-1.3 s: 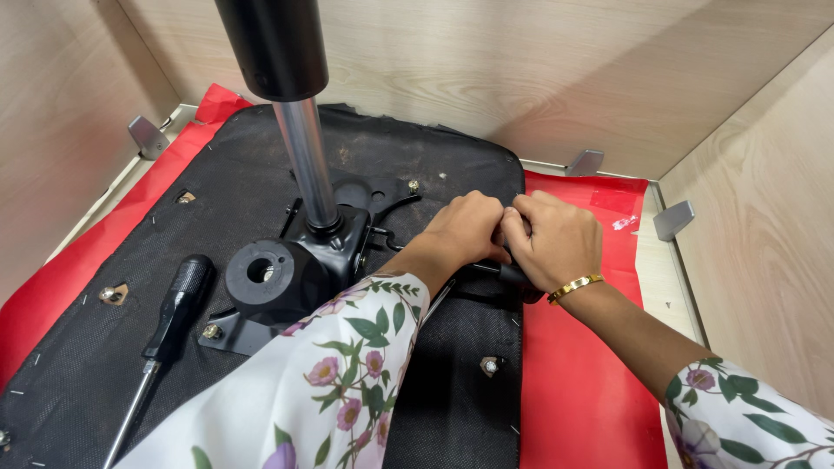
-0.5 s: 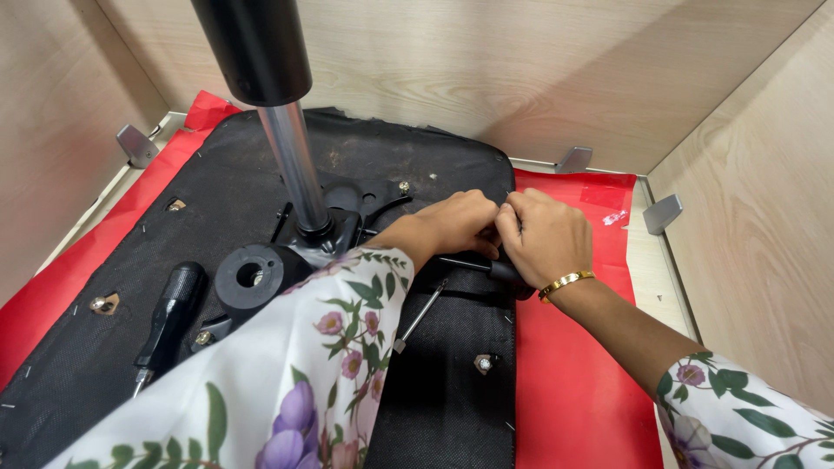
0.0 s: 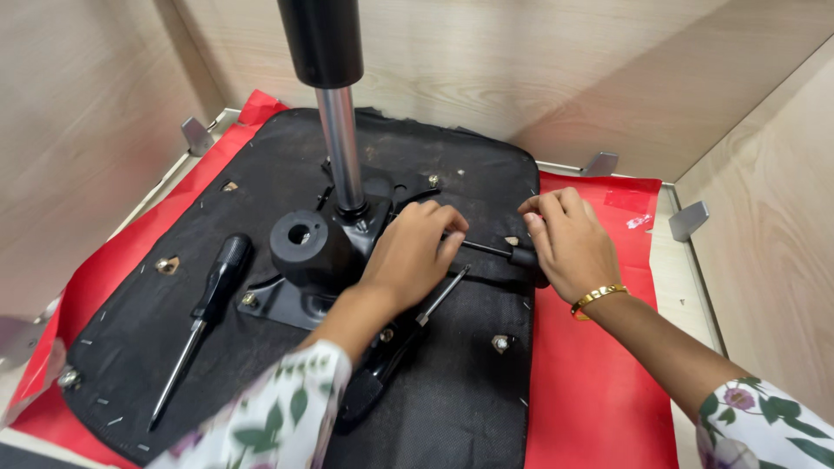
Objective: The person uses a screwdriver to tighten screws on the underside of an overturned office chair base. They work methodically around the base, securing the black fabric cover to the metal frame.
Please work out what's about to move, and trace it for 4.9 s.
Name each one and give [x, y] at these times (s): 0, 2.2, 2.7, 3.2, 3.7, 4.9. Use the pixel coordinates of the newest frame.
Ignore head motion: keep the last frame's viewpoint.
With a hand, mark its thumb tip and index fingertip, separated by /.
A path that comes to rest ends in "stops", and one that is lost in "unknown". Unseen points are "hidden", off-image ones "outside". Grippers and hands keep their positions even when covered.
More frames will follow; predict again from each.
left hand: [459, 239]/[459, 227] outside outside outside [447, 443]/[466, 441] [454, 463]/[472, 462]
right hand: [530, 216]/[528, 214] [524, 219]/[517, 224] [517, 230]/[517, 233] [509, 412]/[504, 367] outside outside

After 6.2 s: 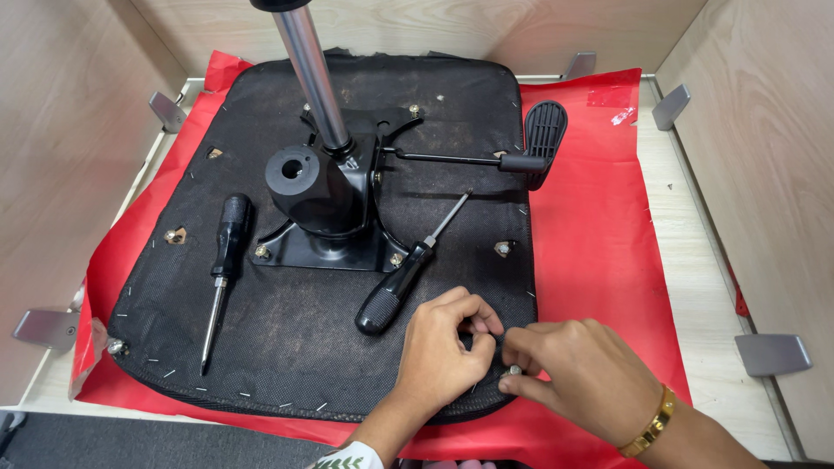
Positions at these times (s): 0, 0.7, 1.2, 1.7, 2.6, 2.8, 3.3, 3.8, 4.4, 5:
left hand: [480, 333]/[492, 331] [481, 332]/[492, 326] [482, 331]/[490, 326] [480, 332]/[490, 330] [489, 374]/[508, 338] [492, 375]/[508, 339] [490, 380]/[510, 336] [489, 375]/[515, 331] [480, 353]/[507, 308] [477, 352]/[508, 310]
right hand: [502, 388]/[515, 364] [514, 382]/[513, 364] [514, 383]/[516, 367] [512, 384]/[522, 369] [517, 378]/[510, 358] [510, 373]/[515, 347] [506, 370]/[515, 349] [506, 372]/[515, 355] [506, 371]/[521, 358] [501, 377]/[508, 355]

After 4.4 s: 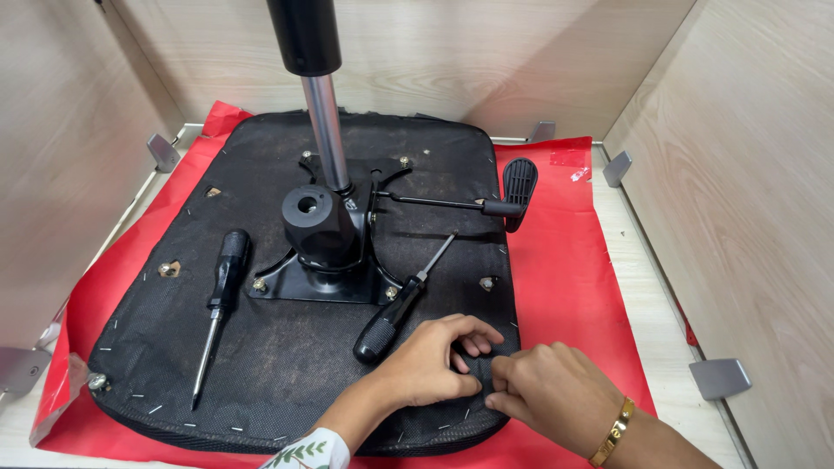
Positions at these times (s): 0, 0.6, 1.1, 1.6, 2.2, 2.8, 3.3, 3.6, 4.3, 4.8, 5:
left hand: [473, 385]/[496, 343] [470, 385]/[496, 345] [481, 369]/[488, 362] [481, 371]/[488, 358] [481, 374]/[488, 360] [498, 410]/[498, 371] [510, 420]/[500, 399] [513, 421]/[505, 395] [521, 411]/[495, 394] [515, 414]/[498, 395] [512, 414]/[511, 401]
right hand: [497, 405]/[510, 391] [493, 409]/[498, 388] [499, 413]/[502, 387] [493, 409]/[509, 393] [501, 411]/[511, 393] [522, 422]/[525, 392] [516, 401]/[514, 368] [512, 357]/[494, 323] [480, 307]/[494, 301] [478, 311]/[493, 289] [478, 309]/[495, 290]

